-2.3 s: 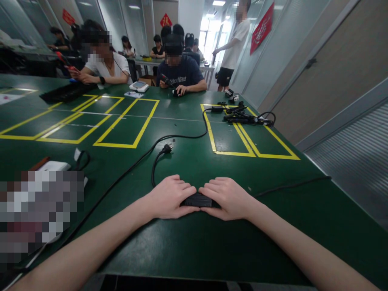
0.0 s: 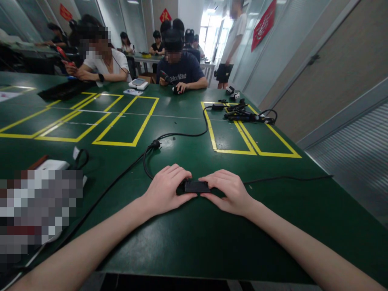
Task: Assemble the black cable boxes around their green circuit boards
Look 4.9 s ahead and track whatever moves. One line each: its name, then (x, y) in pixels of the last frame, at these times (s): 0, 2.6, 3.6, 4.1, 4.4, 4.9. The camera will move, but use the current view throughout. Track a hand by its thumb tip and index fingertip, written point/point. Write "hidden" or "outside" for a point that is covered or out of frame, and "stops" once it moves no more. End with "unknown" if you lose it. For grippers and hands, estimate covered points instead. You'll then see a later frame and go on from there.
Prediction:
green circuit board with black cables: hidden (281, 152) (284, 150) (288, 150) (263, 157) (217, 170)
black cable box cover: (196, 186) (290, 149) (288, 148) (288, 147) (264, 152) (218, 162)
black cable box base: (196, 191) (285, 158) (280, 154) (279, 155) (258, 162) (214, 176)
left hand: (199, 193)/(191, 183) (194, 198)/(201, 192) stops
right hand: (202, 193)/(205, 190) (289, 151)/(288, 153) (279, 151)/(292, 146) (282, 151)/(285, 150) unknown

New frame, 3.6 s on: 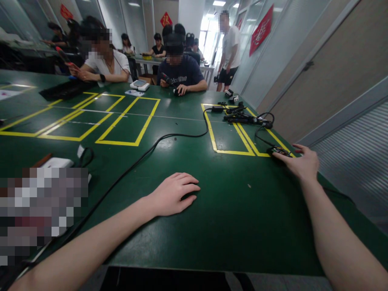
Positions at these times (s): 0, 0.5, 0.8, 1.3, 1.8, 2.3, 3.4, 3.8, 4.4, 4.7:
green circuit board with black cables: (281, 151) (284, 152) (261, 158) (217, 169) (201, 196) (203, 185) (195, 181) stops
black cable box cover: (285, 149) (284, 148) (263, 153) (218, 162) (197, 188) (197, 171) (197, 167) stops
black cable box base: (276, 155) (276, 156) (257, 162) (214, 175) (204, 210) (204, 208) (198, 202) (197, 192) stops
left hand: (195, 197)/(201, 192) (195, 197)/(200, 193) (195, 197)/(199, 194) (197, 194)/(200, 191) (198, 202)/(201, 187) (195, 200)/(200, 175) (184, 179)/(182, 181) (183, 178)/(182, 179) (183, 176)/(182, 177) (183, 182)/(185, 170)

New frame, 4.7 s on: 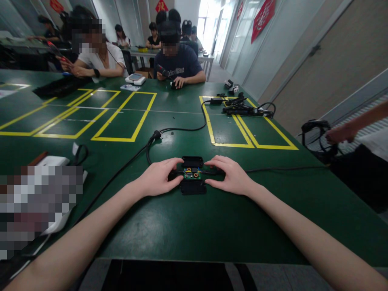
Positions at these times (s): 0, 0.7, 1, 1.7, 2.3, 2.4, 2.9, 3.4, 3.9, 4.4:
green circuit board with black cables: (192, 174) (192, 174) (192, 168) (192, 186) (191, 176) (191, 176) (192, 176) (192, 176) (192, 179) (192, 179)
left hand: (180, 177)/(183, 164) (181, 175)/(185, 161) (178, 168)/(180, 168) (176, 182)/(178, 183) (177, 176)/(177, 178) (177, 176)/(177, 177) (177, 176)/(179, 178) (180, 172)/(184, 172) (186, 185)/(189, 170) (185, 184)/(189, 171)
right hand: (205, 180)/(204, 167) (207, 179)/(204, 167) (212, 170)/(211, 171) (209, 181)/(209, 182) (207, 176)/(203, 176) (207, 176)/(203, 176) (207, 177)/(202, 176) (206, 173)/(203, 172) (204, 169)/(199, 170) (204, 169)/(199, 169)

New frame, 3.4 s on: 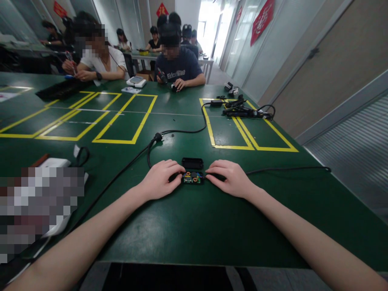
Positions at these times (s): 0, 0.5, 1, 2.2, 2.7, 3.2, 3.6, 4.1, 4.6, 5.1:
black cable box cover: (192, 163) (193, 168) (193, 167) (193, 167) (193, 169) (194, 174) (194, 176) (193, 177) stops
left hand: (181, 174)/(184, 174) (186, 187)/(189, 173) (185, 186)/(190, 174) (185, 186)/(190, 176) (185, 187)/(190, 176) (186, 185)/(189, 182) (186, 187)/(191, 172) (184, 186)/(191, 175) (185, 186)/(186, 179) (187, 186)/(190, 175)
right hand: (207, 175)/(203, 174) (205, 172)/(200, 172) (204, 171)/(200, 172) (202, 171)/(197, 167) (202, 174)/(199, 168) (204, 177)/(200, 173) (206, 176)/(202, 176) (203, 184)/(200, 180) (200, 189)/(194, 178) (195, 187)/(191, 175)

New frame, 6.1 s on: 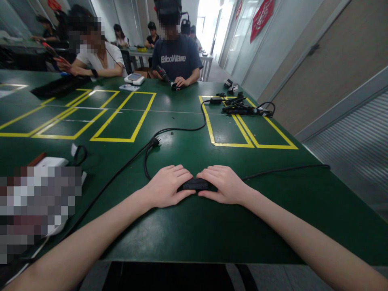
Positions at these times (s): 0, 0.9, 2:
right hand: (196, 193)/(196, 181) (201, 189)/(196, 184) (201, 187)/(197, 183)

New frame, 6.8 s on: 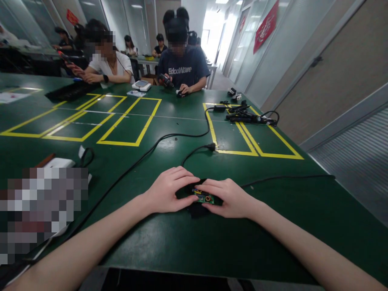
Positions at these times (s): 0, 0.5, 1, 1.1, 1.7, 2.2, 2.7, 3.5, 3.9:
green circuit board with black cables: (204, 197) (204, 192) (203, 195) (203, 195) (194, 186) (194, 186) (193, 184) (193, 183) (195, 181)
black cable box cover: (195, 187) (196, 176) (195, 178) (195, 177) (195, 170) stops
black cable box base: (201, 211) (201, 216) (200, 216) (200, 216) (197, 203) (197, 202) (193, 199) stops
left hand: (198, 197)/(201, 184) (198, 211)/(202, 178) (199, 211)/(202, 178) (199, 208)/(201, 176) (194, 195)/(197, 171) (183, 184)/(190, 172) (181, 182)/(187, 174) (182, 181)/(186, 175) (181, 180)/(183, 181)
right hand: (204, 202)/(195, 191) (203, 197)/(195, 185) (215, 195)/(220, 192) (216, 193)/(221, 192) (206, 185)/(209, 188) (207, 211)/(210, 197) (200, 209)/(201, 194) (210, 185)/(210, 181) (214, 183)/(213, 183)

